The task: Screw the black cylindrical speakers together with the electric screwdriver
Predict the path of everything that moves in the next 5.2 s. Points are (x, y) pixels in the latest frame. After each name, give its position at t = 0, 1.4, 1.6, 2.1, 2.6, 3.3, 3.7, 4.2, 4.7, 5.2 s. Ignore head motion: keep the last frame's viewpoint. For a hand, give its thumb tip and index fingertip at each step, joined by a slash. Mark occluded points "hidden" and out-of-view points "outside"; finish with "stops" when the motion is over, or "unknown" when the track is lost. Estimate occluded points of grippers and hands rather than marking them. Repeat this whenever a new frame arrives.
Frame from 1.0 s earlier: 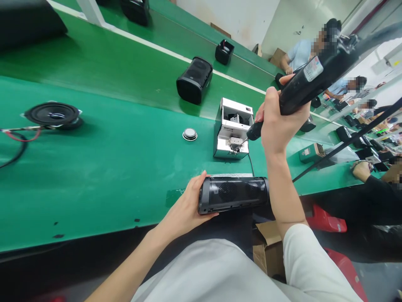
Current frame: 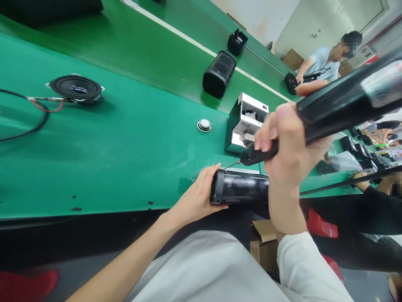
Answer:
black electric screwdriver: (327, 112) (347, 101) (333, 99) (341, 112) (351, 129) (346, 126) (341, 113) (318, 88) (305, 140) (304, 141)
right hand: (266, 97)/(296, 92) (313, 82)/(319, 94) (312, 85)/(310, 91) unknown

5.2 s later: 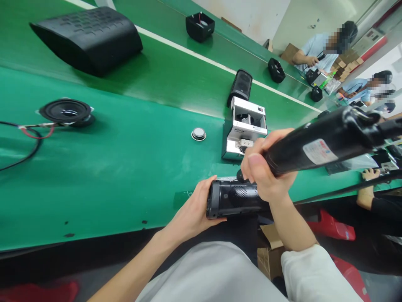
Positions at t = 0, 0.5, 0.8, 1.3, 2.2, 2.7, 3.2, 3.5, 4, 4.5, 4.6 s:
black electric screwdriver: (298, 151) (361, 110) (329, 90) (330, 88) (385, 138) (352, 146) (337, 149) (335, 153) (396, 122) (331, 92) (329, 91)
left hand: (223, 214)/(218, 177) (222, 213)/(214, 172) (222, 213)/(215, 172) (223, 213)/(214, 173) (222, 212)/(213, 173) (220, 213)/(211, 175) (218, 214)/(210, 180) (219, 214)/(214, 177) stops
right hand: (240, 158)/(257, 152) (349, 68)/(337, 96) (292, 79)/(294, 86) (304, 85)/(298, 88) (349, 116)/(358, 122) (307, 141)/(324, 139) (294, 150)/(308, 151) (297, 152)/(310, 151) (339, 109)/(356, 110) (295, 82)/(305, 92) (292, 83)/(303, 92)

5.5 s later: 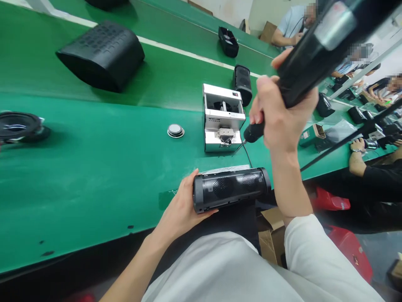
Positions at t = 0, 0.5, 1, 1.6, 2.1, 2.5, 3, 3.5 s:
black electric screwdriver: (308, 65) (362, 115) (323, 122) (312, 128) (306, 72) (287, 50) (280, 216) hidden
black cylindrical speaker: (231, 188) (226, 190) (225, 190) (229, 189) (232, 188) (233, 187) (230, 184) (222, 186)
right hand: (270, 60)/(271, 66) (329, 96)/(351, 98) (287, 128)/(297, 128) (286, 122)/(297, 124) (275, 28)/(287, 44) (235, 34)/(253, 40) unknown

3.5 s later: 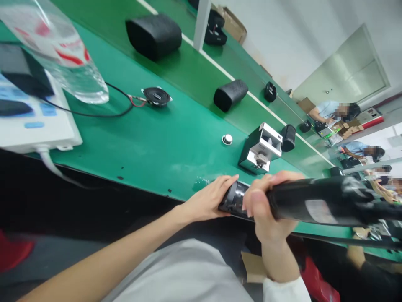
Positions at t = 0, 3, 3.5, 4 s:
black cylindrical speaker: (241, 200) (249, 207) (246, 204) (243, 204)

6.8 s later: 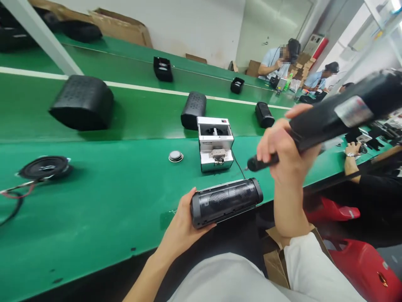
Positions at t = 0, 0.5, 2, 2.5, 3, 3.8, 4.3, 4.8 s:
black electric screwdriver: (317, 126) (243, 93) (318, 185) (314, 179) (308, 174) (273, 185) (274, 185) (282, 190)
black cylindrical speaker: (226, 202) (224, 202) (222, 204) (227, 204) (212, 170) (184, 109) stops
black cylindrical speaker: (83, 103) (83, 103) (83, 103) (83, 103) (83, 103) (127, 95) (133, 107) (175, 179)
right hand: (267, 122)/(285, 117) (217, 102)/(229, 99) (289, 180)/(298, 181) (287, 174)/(293, 173) (323, 160)/(306, 157) (278, 172)/(273, 174) (280, 168)/(273, 173) (283, 179)/(280, 176)

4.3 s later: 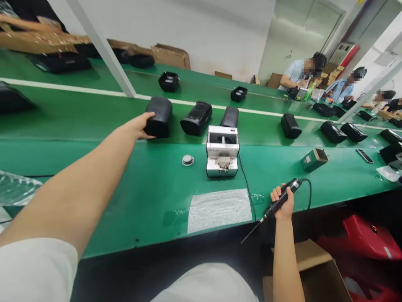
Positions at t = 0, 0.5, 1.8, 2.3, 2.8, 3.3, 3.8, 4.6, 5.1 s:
black electric screwdriver: (281, 200) (287, 206) (253, 100) (216, 100) (250, 102) (186, 137) (164, 133) (176, 139) (249, 103)
black cylindrical speaker: (159, 116) (180, 182) (213, 209) (214, 207) (213, 208) (212, 206) (208, 207) (211, 209) (215, 208)
left hand: (164, 101)/(160, 100) (164, 214)/(153, 179) (205, 232)/(202, 203) (208, 231)/(201, 190) (209, 229)/(198, 187) (212, 230)/(201, 189) (210, 229)/(203, 191) stops
right hand: (289, 182)/(280, 186) (289, 195)/(287, 190) (222, 97)/(233, 99) (185, 109)/(205, 101) (218, 104)/(230, 102) (159, 83)/(175, 119) (137, 146)/(147, 136) (121, 152)/(163, 148) (212, 97)/(235, 104)

